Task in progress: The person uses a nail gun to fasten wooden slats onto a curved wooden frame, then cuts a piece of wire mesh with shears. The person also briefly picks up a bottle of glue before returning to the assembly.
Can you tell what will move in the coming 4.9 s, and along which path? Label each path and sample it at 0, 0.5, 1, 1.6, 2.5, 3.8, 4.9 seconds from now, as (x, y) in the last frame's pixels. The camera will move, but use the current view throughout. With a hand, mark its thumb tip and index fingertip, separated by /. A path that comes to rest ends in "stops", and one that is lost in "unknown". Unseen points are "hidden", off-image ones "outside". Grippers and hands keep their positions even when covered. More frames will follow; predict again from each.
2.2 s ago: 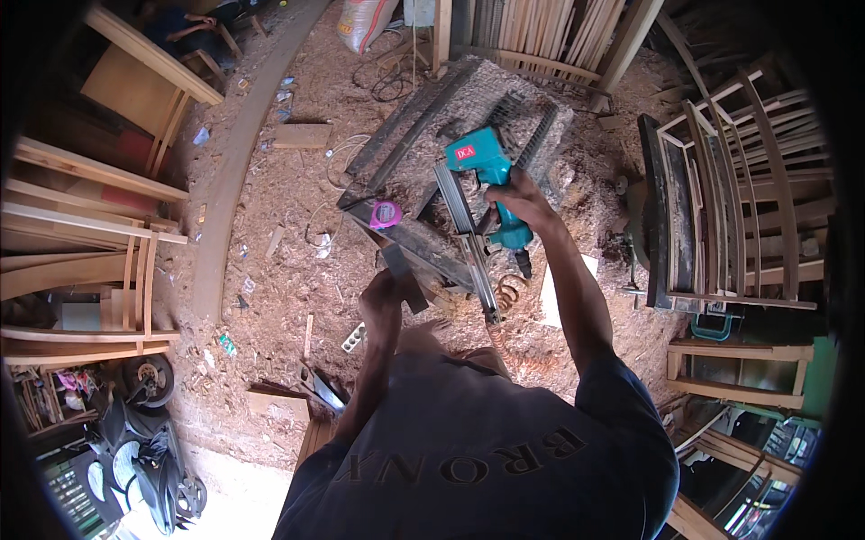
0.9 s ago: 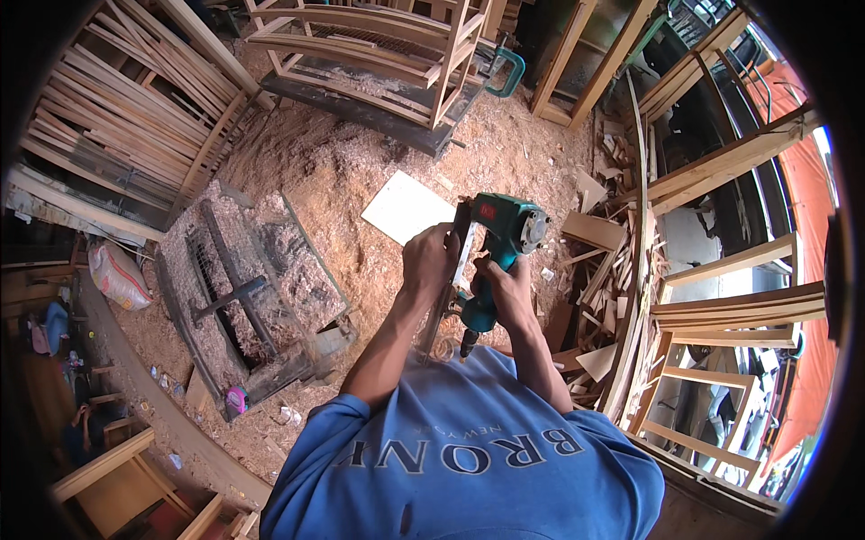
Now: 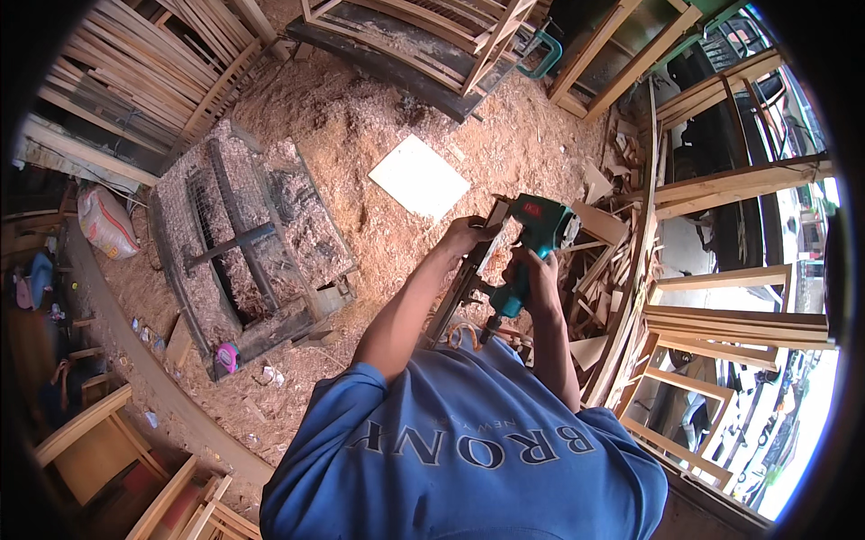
teal pneumatic nail gun: (524, 243) (514, 258) (523, 261) (582, 257) (466, 156) (411, 144) outside
left hand: (499, 227)/(493, 229) (486, 237)/(484, 244) (372, 296)/(392, 295) (446, 182)/(450, 182) (352, 23)/(380, 4) (362, 12)/(386, 15) (368, 11)/(391, 16)
right hand: (515, 250)/(520, 252) (515, 264)/(514, 269) (524, 263)/(526, 271) (572, 266)/(572, 266) (457, 167)/(469, 164) (396, 148)/(414, 151) outside

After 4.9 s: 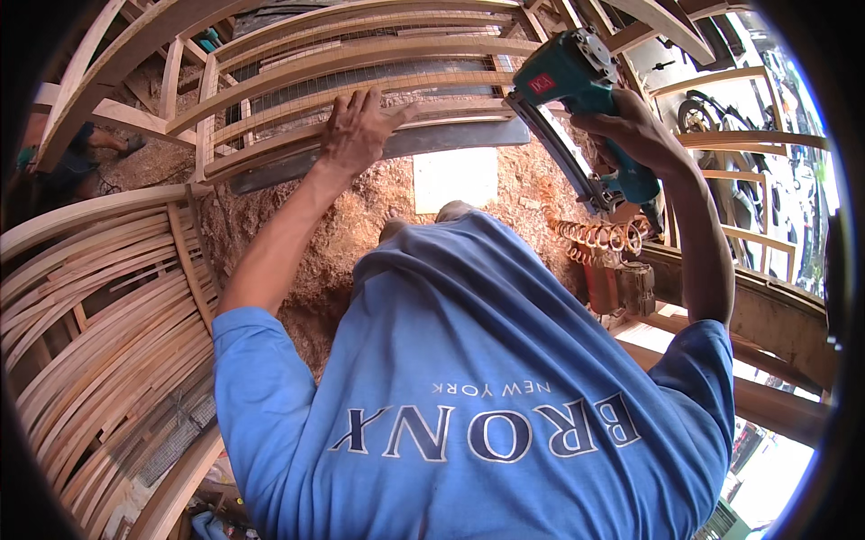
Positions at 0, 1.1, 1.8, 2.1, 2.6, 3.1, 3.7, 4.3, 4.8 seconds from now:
teal pneumatic nail gun: (578, 105) (548, 93) (545, 89) (584, 89) (564, 93) (592, 82) (572, 190) (504, 194) (498, 195)
left hand: (373, 114)/(419, 105) (374, 120)/(423, 108) (370, 113)/(422, 102) (370, 116)/(422, 104) (367, 117)/(421, 103) (368, 116)/(422, 102) (384, 125)/(400, 103) (318, 150)/(325, 119) (320, 147)/(328, 122)
right hand: (576, 120)/(582, 122) (548, 107)/(553, 107) (542, 104)/(556, 105) (579, 110)/(586, 114) (556, 106)/(567, 111) (588, 99)/(594, 105) (566, 200)/(572, 198) (509, 218)/(515, 188) (499, 220)/(503, 197)

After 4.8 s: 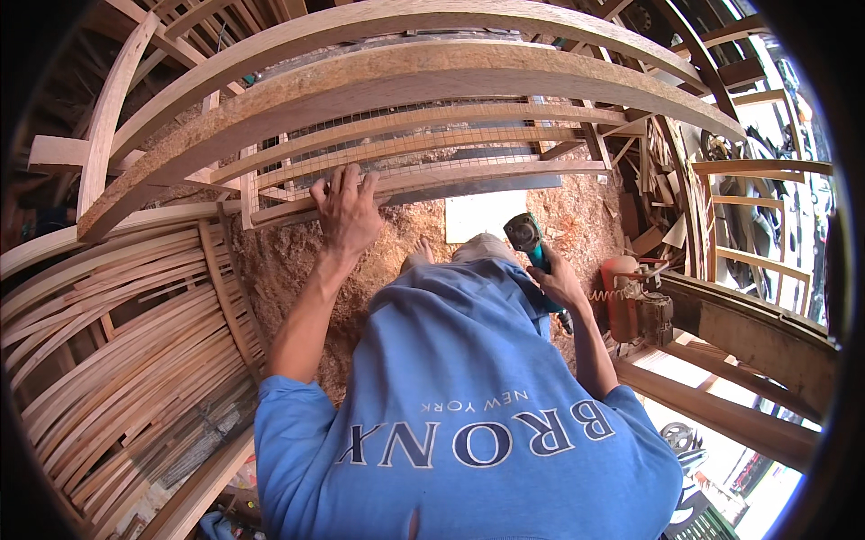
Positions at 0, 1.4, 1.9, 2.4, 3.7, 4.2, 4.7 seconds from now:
teal pneumatic nail gun: (531, 246) (541, 269) (536, 262) (533, 262) (535, 157) (529, 148) (531, 147)
left hand: (365, 197)/(373, 174) (421, 176)/(441, 159) (423, 175)/(445, 161) (421, 174)/(446, 163) (433, 172)/(448, 168) stops
right hand: (531, 271)/(535, 247) (544, 292)/(547, 265) (540, 289)/(541, 262) (541, 289)/(540, 259) (537, 178)/(550, 177) (532, 169)/(546, 170) (535, 168)/(550, 170)

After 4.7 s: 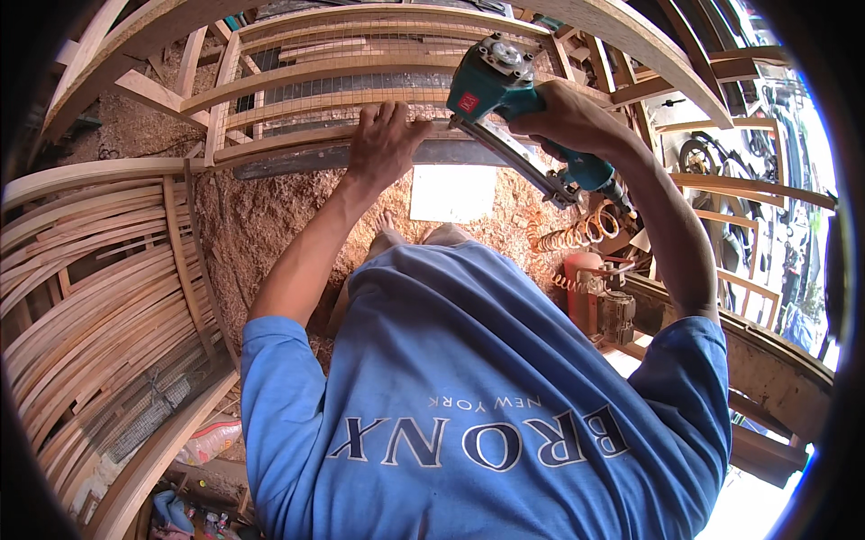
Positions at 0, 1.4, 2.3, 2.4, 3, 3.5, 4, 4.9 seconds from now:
teal pneumatic nail gun: (514, 105) (542, 238) (492, 238) (479, 238) (434, 249) (422, 249) (406, 252) (400, 250)
left hand: (409, 131)/(422, 125) (373, 146)/(359, 118) (310, 155)/(293, 126) (309, 156)/(295, 127) (293, 162)/(291, 124) (263, 163)/(259, 128) (249, 167)/(258, 130) (283, 159)/(289, 127)
right hand: (515, 125)/(530, 131) (538, 256)/(544, 247) (487, 259)/(497, 248) (473, 260)/(486, 248) (430, 275)/(448, 261) (418, 275)/(435, 260) (403, 276)/(423, 263) (399, 269)/(417, 256)

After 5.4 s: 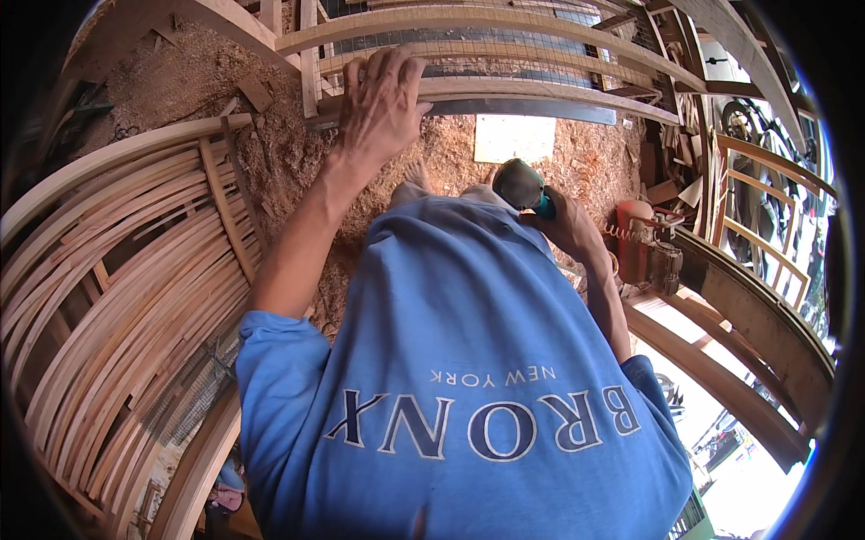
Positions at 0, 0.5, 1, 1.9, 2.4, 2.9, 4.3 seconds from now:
teal pneumatic nail gun: (523, 190) (527, 202) (576, 97) (532, 73) (534, 66) (537, 68) (578, 77)
left hand: (425, 105)/(421, 62) (430, 98)/(440, 63) stops
right hand: (525, 220)/(539, 201) (531, 227)/(542, 213) (573, 129)/(591, 135) (531, 99)/(562, 107) (534, 97)/(561, 92) (541, 94)/(568, 101) (580, 103)/(592, 112)

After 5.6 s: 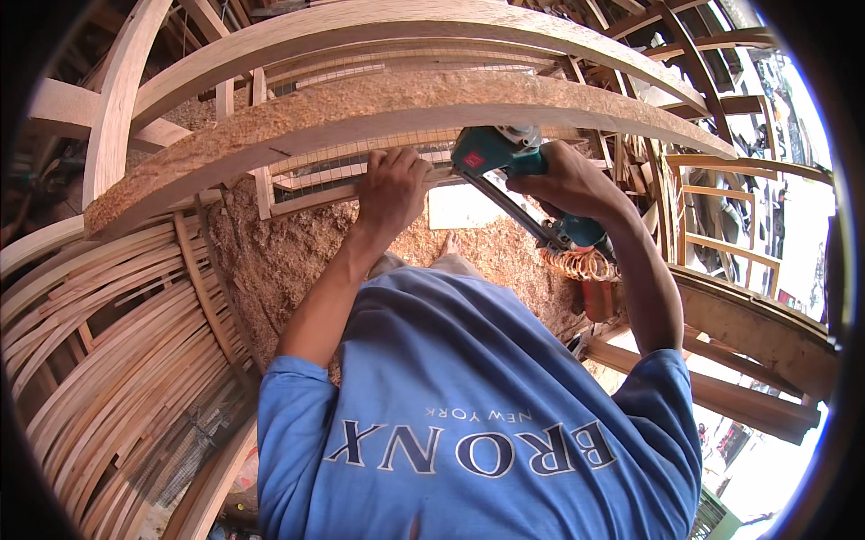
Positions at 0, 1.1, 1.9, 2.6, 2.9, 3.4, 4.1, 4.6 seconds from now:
teal pneumatic nail gun: (514, 169) (615, 209) (581, 173) (532, 191) (367, 171) (318, 167) (330, 162) (379, 153)
left hand: (427, 179)/(425, 169) (508, 179)/(505, 164) (484, 177)/(488, 164) (341, 220)/(316, 207) (291, 219)/(278, 192) (293, 212)/(279, 196) (265, 222)/(277, 197) (317, 209)/(309, 193)
right hand: (514, 183)/(531, 185) (612, 228)/(614, 232) (585, 186)/(589, 191) (545, 213)/(547, 197) (378, 205)/(400, 183) (328, 205)/(353, 186) (338, 198)/(372, 178) (387, 191)/(415, 175)

